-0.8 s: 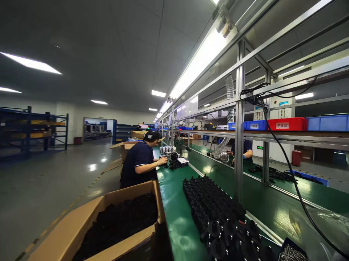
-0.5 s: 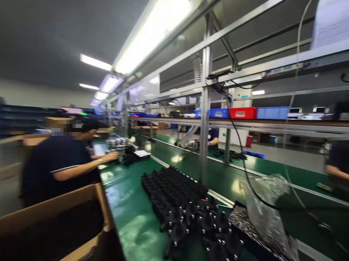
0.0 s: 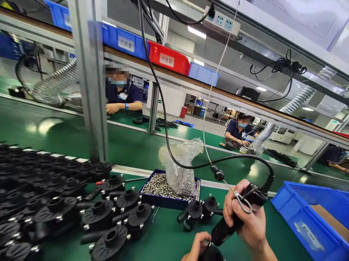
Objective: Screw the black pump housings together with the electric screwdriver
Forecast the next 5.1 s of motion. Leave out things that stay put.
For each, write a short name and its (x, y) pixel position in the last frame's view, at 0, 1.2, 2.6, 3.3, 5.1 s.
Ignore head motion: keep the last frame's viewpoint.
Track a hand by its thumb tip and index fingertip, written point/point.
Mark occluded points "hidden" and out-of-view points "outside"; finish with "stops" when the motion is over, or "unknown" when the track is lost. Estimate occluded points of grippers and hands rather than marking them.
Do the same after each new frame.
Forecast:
black electric screwdriver: (239, 215) (232, 215) (238, 223) (234, 226) (294, 219)
black pump housing: (210, 254) outside (204, 250) (204, 251) (236, 244)
left hand: (216, 247)/(214, 246) (214, 228)/(218, 242) outside/(206, 222) outside/(214, 235) (192, 231)/(196, 209)
right hand: (234, 199)/(236, 196) (224, 204)/(228, 203) (230, 216)/(230, 211) (219, 222)/(221, 220) (305, 200)/(300, 196)

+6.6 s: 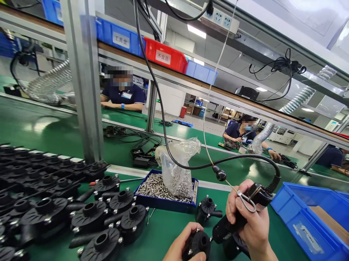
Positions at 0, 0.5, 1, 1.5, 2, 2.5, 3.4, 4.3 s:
black electric screwdriver: (241, 214) (235, 208) (233, 211) (231, 213) (234, 229) (231, 229) (224, 234) (228, 231)
black pump housing: hidden (198, 246) (199, 247) (199, 249) outside outside outside outside
right hand: (236, 196)/(237, 197) (230, 194)/(231, 195) (225, 196)/(227, 198) (226, 196)/(227, 197) (229, 215)/(231, 211) (226, 213)/(227, 212) (213, 225)/(217, 222) (224, 215)/(226, 210)

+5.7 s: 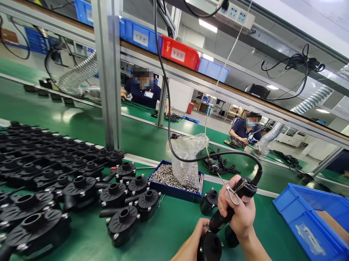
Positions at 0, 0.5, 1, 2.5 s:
black electric screwdriver: (232, 204) (232, 207) (246, 209) (235, 212)
black pump housing: (209, 248) (208, 242) (208, 237) (203, 231)
right hand: (227, 191)/(229, 192) (226, 193)/(228, 194) (242, 193)/(244, 193) (228, 199)/(230, 199)

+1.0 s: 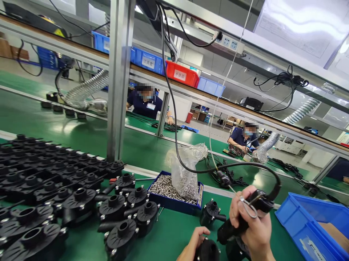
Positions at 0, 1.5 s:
black electric screwdriver: (244, 217) (233, 220)
black pump housing: (207, 253) (202, 246)
left hand: (212, 259)/(212, 237) outside/(206, 227)
right hand: (239, 201)/(242, 202) (226, 207)/(229, 208)

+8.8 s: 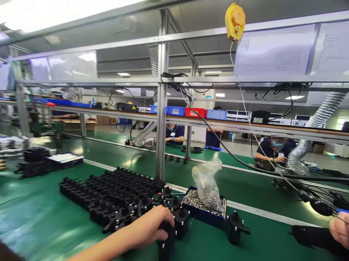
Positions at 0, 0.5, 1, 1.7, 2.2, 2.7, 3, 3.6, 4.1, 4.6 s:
black electric screwdriver: hidden (295, 228) (245, 214) (237, 212) (237, 215) (242, 214) (232, 221) (227, 219) (227, 224) (230, 222)
black pump housing: (166, 236) (220, 251) (219, 252) (218, 253) (218, 253) (224, 260) outside outside outside outside
left hand: (161, 241)/(172, 234) (227, 254)/(224, 249) unknown

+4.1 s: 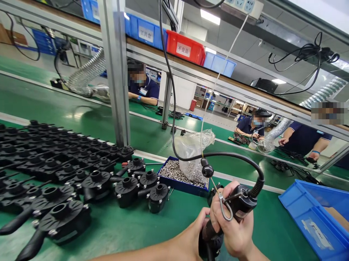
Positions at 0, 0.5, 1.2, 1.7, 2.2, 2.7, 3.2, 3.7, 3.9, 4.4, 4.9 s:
black electric screwdriver: (229, 215) (234, 214) (238, 198) (235, 198) (235, 199) (238, 201) (243, 205) (235, 199) (235, 202) (237, 201) (275, 200)
black pump housing: (210, 244) (211, 239) (211, 238) (211, 239) (211, 237) (209, 234) (204, 218) (205, 220) (205, 220) (205, 219) (205, 214)
left hand: outside/(222, 217) outside/(221, 218) outside/(216, 216) outside/(216, 218) outside/(216, 221) (214, 258)/(213, 214) (206, 247)/(207, 201) (211, 250)/(209, 200) (211, 249)/(210, 203) (212, 249)/(212, 207) (212, 235)/(208, 201)
right hand: (213, 199)/(220, 201) (227, 192)/(233, 193) (228, 181)/(236, 182) (226, 184)/(232, 185) (229, 186)/(231, 186) (229, 186)/(235, 187) (236, 188)/(241, 187) (224, 188)/(230, 187) (224, 190)/(231, 189) (222, 192)/(225, 195) (284, 181)/(284, 181)

